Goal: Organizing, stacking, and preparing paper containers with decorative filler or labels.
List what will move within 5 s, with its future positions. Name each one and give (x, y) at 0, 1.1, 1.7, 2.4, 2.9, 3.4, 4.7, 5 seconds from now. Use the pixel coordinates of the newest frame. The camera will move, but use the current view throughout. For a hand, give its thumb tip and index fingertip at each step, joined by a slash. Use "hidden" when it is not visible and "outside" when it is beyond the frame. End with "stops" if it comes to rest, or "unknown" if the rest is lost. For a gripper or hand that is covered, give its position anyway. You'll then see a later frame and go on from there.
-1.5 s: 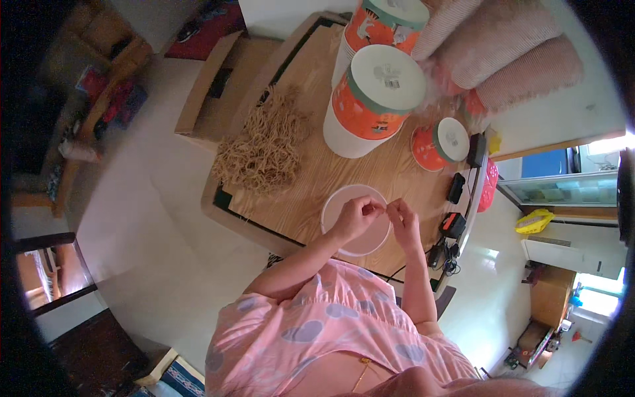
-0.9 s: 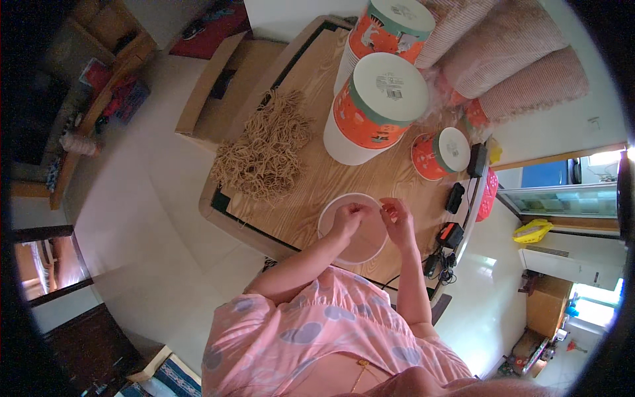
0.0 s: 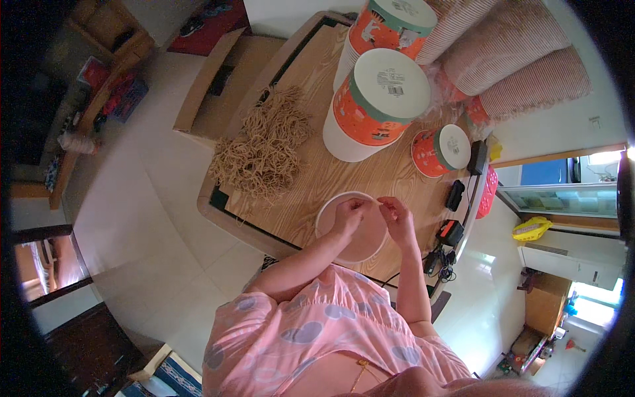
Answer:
orange and green paper bucket: (353, 228) (357, 241) (365, 252) (364, 255) (361, 252) stops
piece of tan twine: (375, 203) (370, 206) (369, 215) (370, 219) (371, 218) (368, 218) (363, 213) (363, 214)
left hand: (368, 205)/(370, 207) (362, 207)/(361, 202) (362, 222)/(362, 217) (368, 224)/(366, 218) (368, 210)/(370, 212) (363, 208)/(364, 211) (351, 210)/(351, 205) (348, 211)/(348, 206)
right hand: (382, 208)/(381, 201) (379, 200)/(380, 199) (374, 208)/(373, 208) (374, 214)/(375, 214) (375, 213)/(377, 212) (373, 217)/(375, 216) (375, 204)/(374, 206) (377, 203)/(376, 205)

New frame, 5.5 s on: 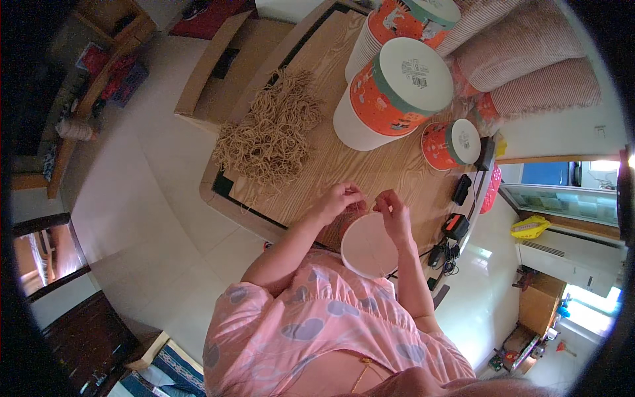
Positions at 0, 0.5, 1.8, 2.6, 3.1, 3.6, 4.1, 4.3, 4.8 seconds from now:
piece of tan twine: (370, 207) (370, 211) (368, 207) (368, 208) (363, 202) (367, 200) (363, 201) stops
left hand: (364, 198)/(362, 197) (354, 210)/(356, 210) (366, 199)/(367, 202) (364, 198)/(366, 198) (358, 199)/(354, 198) (363, 203)/(363, 199) (358, 203)/(357, 200) (355, 200)/(354, 199) (356, 202)/(353, 204)
right hand: (381, 199)/(381, 200) (381, 199)/(381, 199) (374, 205)/(377, 204) (374, 213)/(374, 203) (369, 204)/(374, 191) stops

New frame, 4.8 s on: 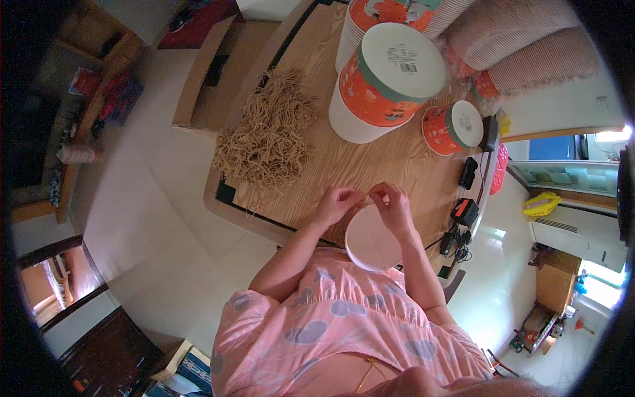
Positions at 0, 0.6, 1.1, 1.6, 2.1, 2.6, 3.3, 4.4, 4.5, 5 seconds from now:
piece of tan twine: (365, 196) (362, 196) (380, 196) (380, 199) (375, 197) (378, 193) (377, 200) (382, 215) stops
left hand: (360, 196)/(358, 199) (360, 192)/(360, 195) (366, 208)/(362, 203) (374, 194)/(371, 193) (369, 190)/(368, 187) (367, 198)/(368, 199) (370, 207)/(368, 205) (375, 225)/(372, 219) (372, 216)/(368, 213) (376, 215)/(372, 211)
right hand: (374, 195)/(375, 193) (368, 202)/(372, 197) (391, 184)/(390, 185) (384, 186)/(384, 187) (377, 187)/(378, 189) (391, 184)/(391, 187) (385, 194)/(386, 195) (388, 207)/(386, 206) (386, 208)/(384, 206) (383, 210)/(384, 210)

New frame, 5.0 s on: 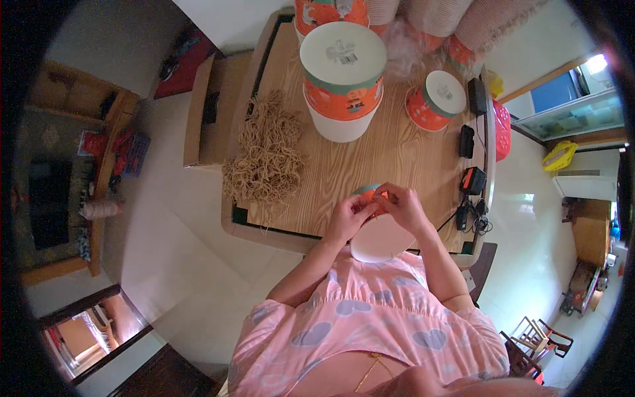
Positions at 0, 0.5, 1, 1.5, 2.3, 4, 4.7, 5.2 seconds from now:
orange and green paper bucket: (380, 222) (381, 222) (380, 221) (382, 222) (384, 220) (380, 218) (368, 211) (383, 193)
piece of tan twine: (376, 200) (375, 202) (380, 201) (380, 203) (384, 211) (382, 201) (402, 197) (407, 192)
left hand: (374, 205)/(372, 202) (373, 207)/(371, 205) (374, 212)/(369, 211) (375, 226)/(369, 217) (377, 228)/(370, 225) (375, 212)/(368, 212) (341, 196)/(341, 185) (353, 196)/(353, 177)
right hand: (379, 198)/(380, 198) (378, 198)/(379, 197) (385, 189)/(384, 190) (384, 195)/(382, 191) (391, 210)/(389, 207) (386, 198)/(385, 199) (403, 190)/(403, 190) (431, 193)/(430, 175)

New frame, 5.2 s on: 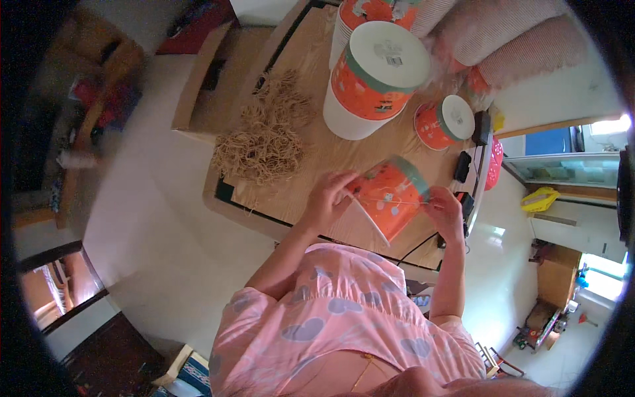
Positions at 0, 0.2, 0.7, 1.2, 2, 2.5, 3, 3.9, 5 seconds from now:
orange and green paper bucket: (388, 198) (437, 166) (478, 123) (460, 117) (456, 117) (454, 118) (452, 121) stops
orange and green paper bucket: (381, 68) (381, 68) (381, 68) (381, 68) (381, 68) (381, 68) (381, 68) (381, 68) (389, 57)
piece of tan twine: (402, 202) (446, 196) hidden hidden hidden hidden hidden hidden hidden
left hand: (352, 195)/(356, 176) (351, 197)/(351, 180) (364, 202)/(365, 197) (417, 173)/(422, 161) (422, 137)/(421, 130) (419, 125)/(417, 124) (411, 131)/(410, 134) (333, 127)/(330, 125) (326, 64)/(325, 70)
right hand: (424, 208)/(427, 191) (468, 199)/(474, 189) (499, 158)/(501, 149) (483, 145)/(482, 136) (471, 149)/(469, 140) (467, 150)/(465, 141) (463, 151)/(460, 140) (436, 127)/(435, 121) (427, 87)/(419, 89)

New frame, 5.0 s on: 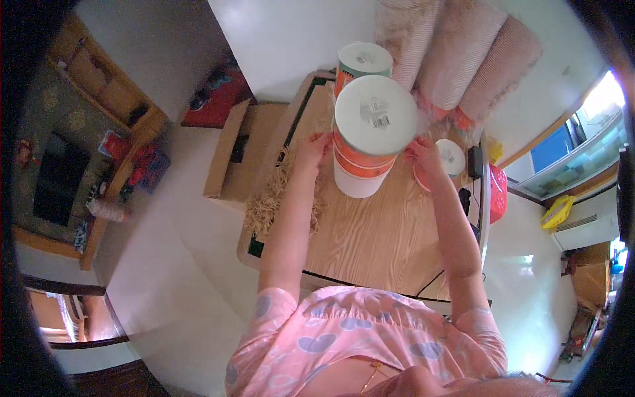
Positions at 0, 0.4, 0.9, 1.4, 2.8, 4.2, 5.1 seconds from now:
orange and green paper bucket: (373, 122) (377, 222) (380, 235) (384, 234) (390, 246) stops
piece of tan twine: hidden hidden hidden hidden (270, 246) (322, 218) (376, 257)
left hand: (329, 137)/(329, 141) (331, 203)/(335, 195) (332, 219)/(328, 202) (345, 238)/(342, 216) (281, 256)/(278, 256) (311, 160)/(308, 160) (373, 258)/(376, 259)
right hand: (408, 139)/(403, 142) (429, 223)/(426, 218) (424, 238)/(423, 236) (418, 229)/(427, 208) (436, 238)/(437, 228) (414, 238)/(414, 228) (378, 262)/(377, 255)

